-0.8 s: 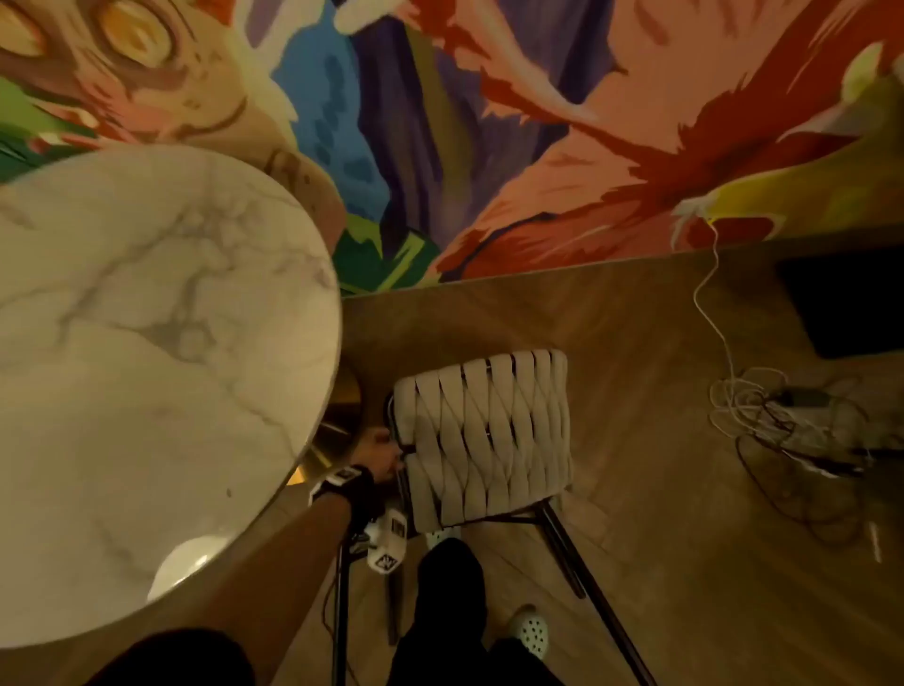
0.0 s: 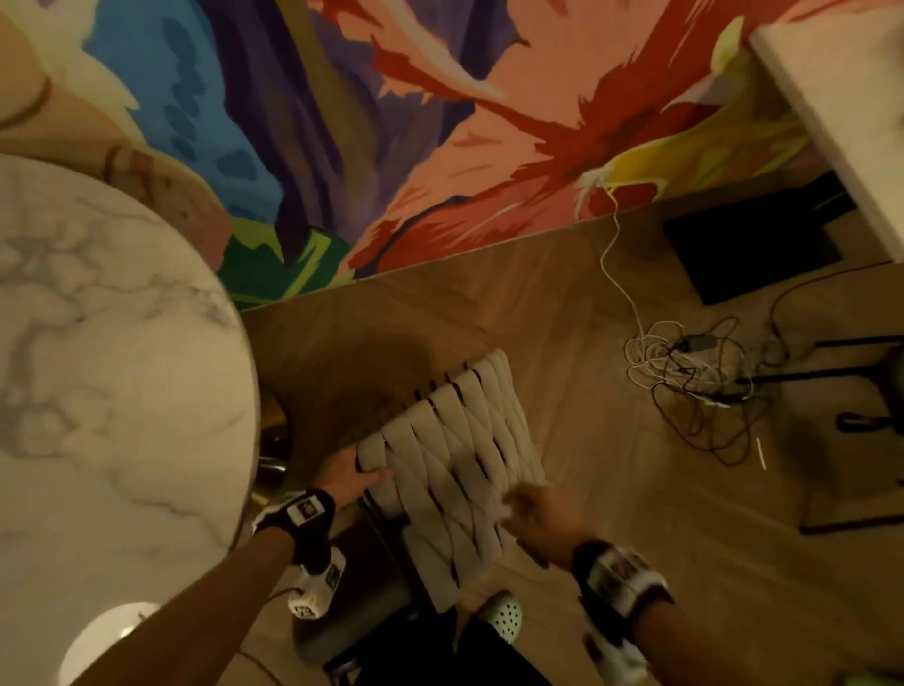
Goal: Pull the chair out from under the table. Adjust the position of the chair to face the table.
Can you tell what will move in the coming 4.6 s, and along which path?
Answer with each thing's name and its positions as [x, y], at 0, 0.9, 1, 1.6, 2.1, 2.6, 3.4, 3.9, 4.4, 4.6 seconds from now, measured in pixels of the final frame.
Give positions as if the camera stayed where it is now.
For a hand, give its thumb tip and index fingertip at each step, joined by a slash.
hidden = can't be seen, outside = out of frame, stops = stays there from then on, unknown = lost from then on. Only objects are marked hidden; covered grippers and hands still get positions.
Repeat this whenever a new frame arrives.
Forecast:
gray chair with woven backrest: [438, 495] [495, 448] [509, 439] [520, 547] [525, 549] [491, 482] [406, 363] [383, 349] [381, 358] [385, 362]
left hand: [393, 473]/[378, 450] [479, 551]/[458, 505] [479, 581]/[461, 546] outside outside outside [355, 533]/[362, 531] [354, 530]/[330, 522] [348, 564]/[335, 535] [345, 577]/[340, 539]
right hand: [501, 524]/[500, 517] [543, 546]/[556, 496] [548, 573]/[558, 523] outside outside/[682, 665] [641, 549]/[633, 534] [522, 398]/[511, 390] [502, 411]/[498, 404] [507, 436]/[511, 418] [518, 483]/[508, 476]

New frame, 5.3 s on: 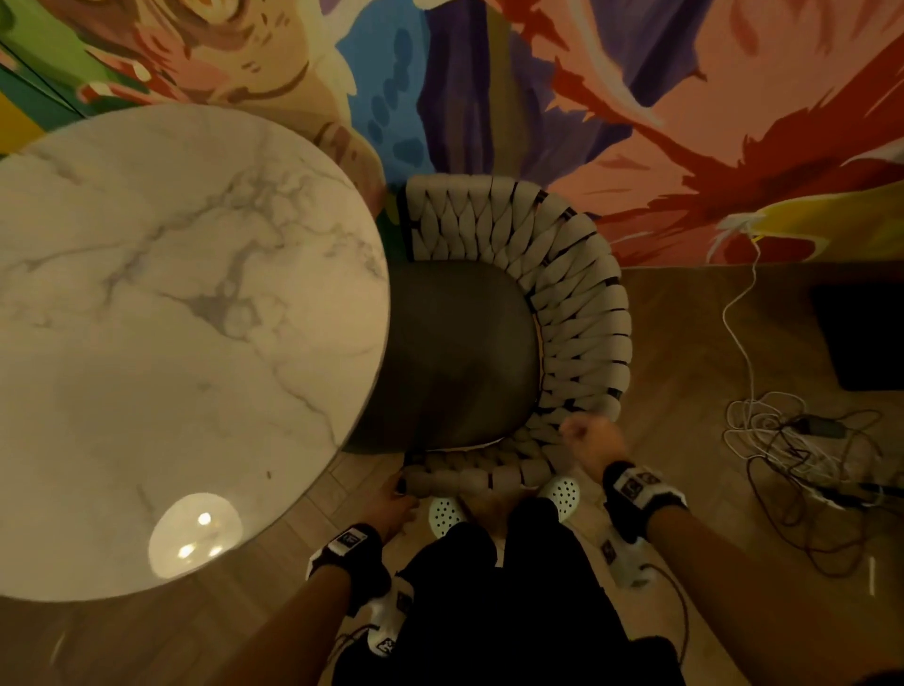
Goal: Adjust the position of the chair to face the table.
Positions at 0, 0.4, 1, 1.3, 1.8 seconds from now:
left hand: [418, 493]/[413, 473] [414, 481]/[419, 481] [427, 479]/[415, 478] [439, 476]/[417, 474] [429, 473]/[420, 469]
right hand: [569, 437]/[560, 436] [622, 345]/[641, 346] [615, 341]/[629, 333] [627, 340]/[638, 328] [618, 382]/[619, 380]

